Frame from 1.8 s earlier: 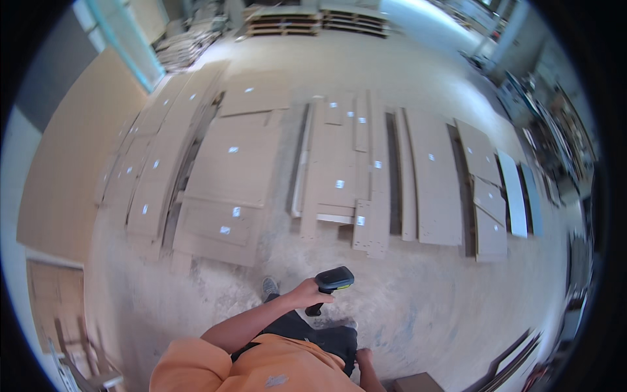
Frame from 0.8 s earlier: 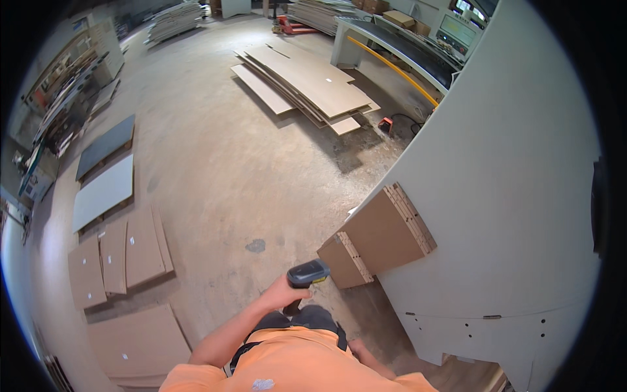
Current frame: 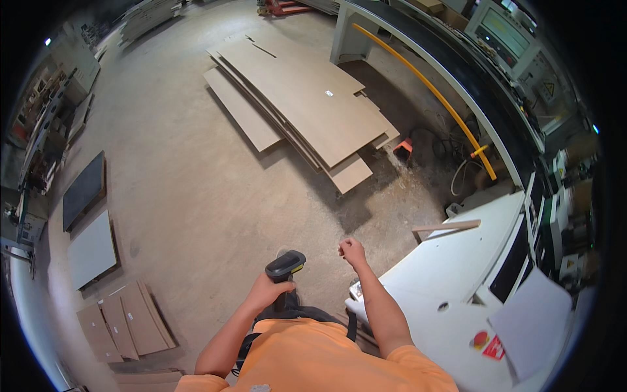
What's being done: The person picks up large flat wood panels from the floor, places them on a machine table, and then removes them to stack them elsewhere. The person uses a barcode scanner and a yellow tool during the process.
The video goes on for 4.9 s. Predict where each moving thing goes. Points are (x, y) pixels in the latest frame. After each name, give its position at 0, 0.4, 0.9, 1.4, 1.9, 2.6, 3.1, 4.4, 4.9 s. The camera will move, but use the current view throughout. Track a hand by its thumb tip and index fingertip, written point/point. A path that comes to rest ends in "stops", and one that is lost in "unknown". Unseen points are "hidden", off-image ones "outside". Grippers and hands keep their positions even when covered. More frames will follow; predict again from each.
black handheld barcode scanner: (284, 268) (316, 167) (337, 181) (319, 131) (348, 119) (423, 58) (461, 81) (474, 86) (477, 87)
large wide brown wood panel: (302, 98) (302, 98) (302, 98) (375, 123) (441, 107) (485, 96) (512, 102) (484, 125) (488, 121)
left hand: (294, 287)/(291, 281) (324, 176)/(321, 176) (349, 183)/(343, 187) (326, 133)/(326, 138) (351, 118)/(352, 122) (426, 61)/(424, 64) (463, 83)/(460, 85) (478, 90)/(475, 93) (482, 91)/(480, 93)
right hand: (341, 244)/(342, 247) (358, 194)/(358, 198) (352, 155)/(353, 161) (435, 162)/(434, 166) (518, 144)/(517, 152) (516, 176)/(516, 184) (511, 148)/(517, 151) (530, 175)/(532, 178) (532, 177)/(533, 181)

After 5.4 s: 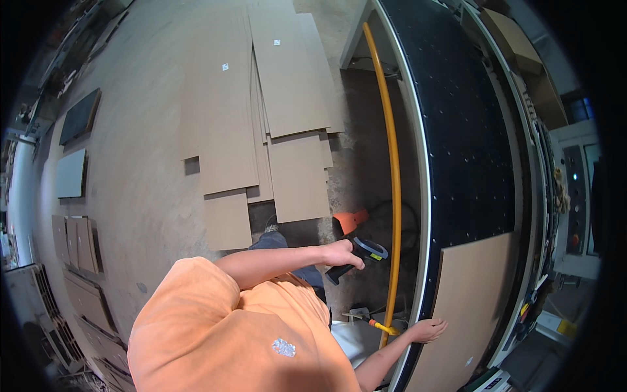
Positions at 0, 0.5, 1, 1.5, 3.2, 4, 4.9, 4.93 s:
black handheld barcode scanner: (363, 252) (251, 209) (199, 248) (122, 262) (227, 33) (268, 33) (218, 57) (217, 57)
large wide brown wood panel: (467, 309) (429, 328) (346, 354) stops
left hand: (364, 266)/(356, 269) (256, 222)/(256, 226) (204, 263)/(206, 264) (127, 272)/(129, 271) (218, 37)/(218, 36) (261, 36)/(262, 36) (211, 60)/(210, 61) (211, 61)/(210, 61)
right hand: (442, 321)/(447, 322) (439, 233)/(452, 234) (258, 201)/(263, 191) (221, 247)/(227, 246) (115, 175)/(116, 179) (99, 143)/(97, 147) (95, 134)/(93, 140) (95, 135)/(93, 141)

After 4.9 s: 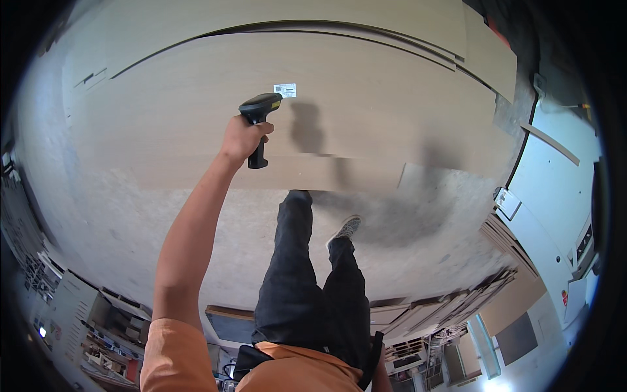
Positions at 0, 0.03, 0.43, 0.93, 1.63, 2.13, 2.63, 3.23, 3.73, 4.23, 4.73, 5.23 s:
black handheld barcode scanner: (259, 111) (259, 111) (293, 163) (453, 289) (487, 308) (523, 282) (565, 246) hidden hidden hidden hidden hidden
left hand: (271, 127)/(265, 130) (271, 127)/(265, 131) (301, 179)/(292, 183) (443, 301)/(440, 296) (481, 314)/(481, 309) (518, 288)/(517, 282) (562, 251)/(559, 246) (581, 212)/(582, 204) (525, 258)/(525, 253) (527, 253)/(527, 252) (533, 270)/(534, 267) (536, 255)/(536, 254)
right hand: (368, 341)/(369, 338) (368, 340)/(368, 338) (375, 327)/(374, 326) outside outside (500, 377)/(500, 375) (482, 284)/(478, 283) (477, 287)/(473, 286) (466, 295)/(464, 295) (477, 288)/(475, 287) (488, 283)/(487, 282) (512, 286)/(512, 285)

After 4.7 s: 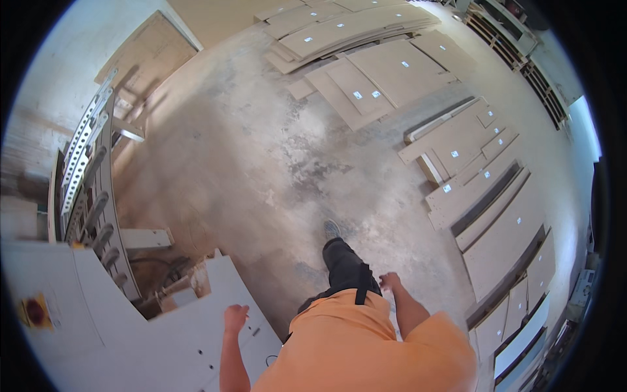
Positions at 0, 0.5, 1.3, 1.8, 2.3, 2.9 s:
small square brown wood panel: (309, 40) (309, 40) (309, 40) (316, 38) (311, 11) outside
left hand: (245, 308)/(243, 316) (220, 271)/(222, 276) (165, 95)/(164, 96) (184, 49)/(185, 53) (205, 17)/(201, 19) (199, 16)/(197, 20)
right hand: (378, 281)/(380, 282) (294, 117)/(296, 123) (293, 57)/(296, 64) (301, 39)/(302, 40) (295, 10)/(296, 11) outside

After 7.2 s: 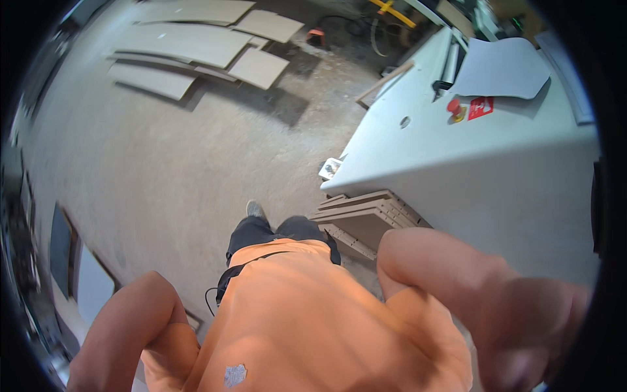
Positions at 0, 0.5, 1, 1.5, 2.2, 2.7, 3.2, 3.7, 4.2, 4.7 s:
yellow air blow gun: hidden (387, 6) (387, 6) (387, 6) (410, 4) outside outside outside outside (434, 10)

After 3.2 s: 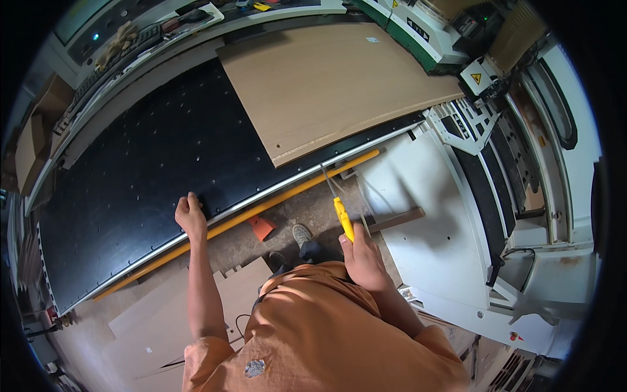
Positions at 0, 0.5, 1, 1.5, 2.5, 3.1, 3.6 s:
large wide brown wood panel: (328, 86) (328, 86) (328, 86) (328, 86) (265, 111) (258, 134) (267, 188)
yellow air blow gun: (344, 219) (389, 165) (429, 140) (447, 181) (337, 175) hidden hidden
left hand: (191, 192)/(197, 202) (187, 194)/(194, 207) (185, 194)/(192, 207) (179, 199)/(189, 212) (236, 200)/(224, 195) (254, 239)/(241, 245) (233, 307)/(246, 308)
right hand: (344, 237)/(353, 229) (383, 179)/(389, 181) (419, 147)/(422, 152) (439, 181)/(432, 187) (408, 130)/(411, 128) (408, 123)/(415, 117) (412, 149)/(409, 154)

